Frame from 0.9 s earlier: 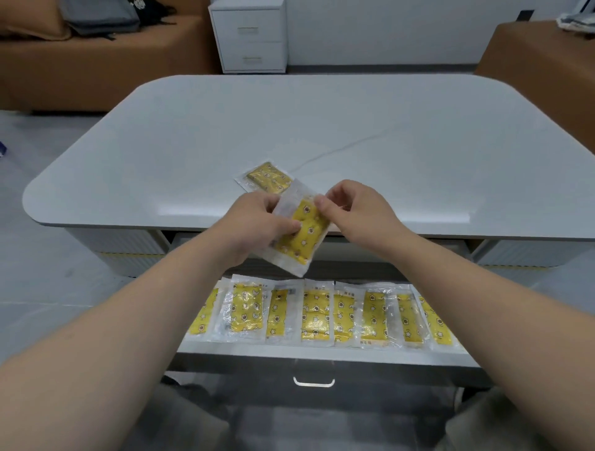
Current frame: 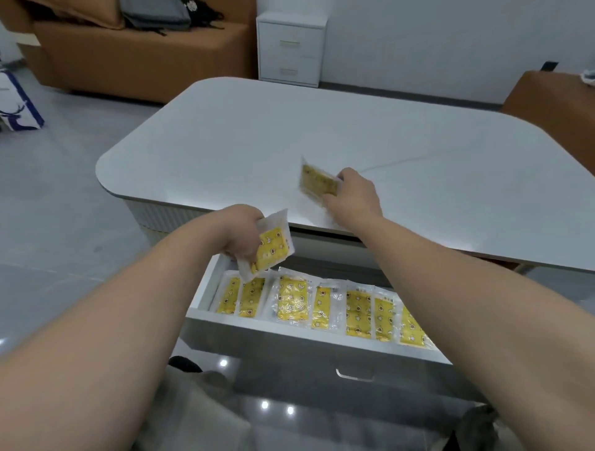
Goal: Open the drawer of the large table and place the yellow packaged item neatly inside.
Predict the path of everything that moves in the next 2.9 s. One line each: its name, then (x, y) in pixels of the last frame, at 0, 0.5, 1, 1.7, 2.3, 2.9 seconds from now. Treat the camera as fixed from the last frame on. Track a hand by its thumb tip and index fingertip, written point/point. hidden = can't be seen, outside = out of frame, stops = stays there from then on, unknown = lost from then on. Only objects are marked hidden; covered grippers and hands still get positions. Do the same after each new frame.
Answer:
yellow packet in clear wrapper: (269, 247) (264, 272) (270, 298) (278, 297) (278, 297) hidden
yellow packet in clear wrapper: (318, 182) (350, 248) (354, 269) (249, 279) (238, 295) (254, 285)
left hand: (252, 258)/(258, 238) (269, 252)/(269, 248) (282, 290)/(279, 260) (244, 259)/(254, 253) (244, 270)/(247, 269) (347, 362)/(385, 264)
right hand: (331, 196)/(337, 188) (362, 232)/(364, 226) (354, 252)/(359, 250) (320, 262)/(318, 262) (344, 266)/(341, 266) (445, 378)/(419, 269)

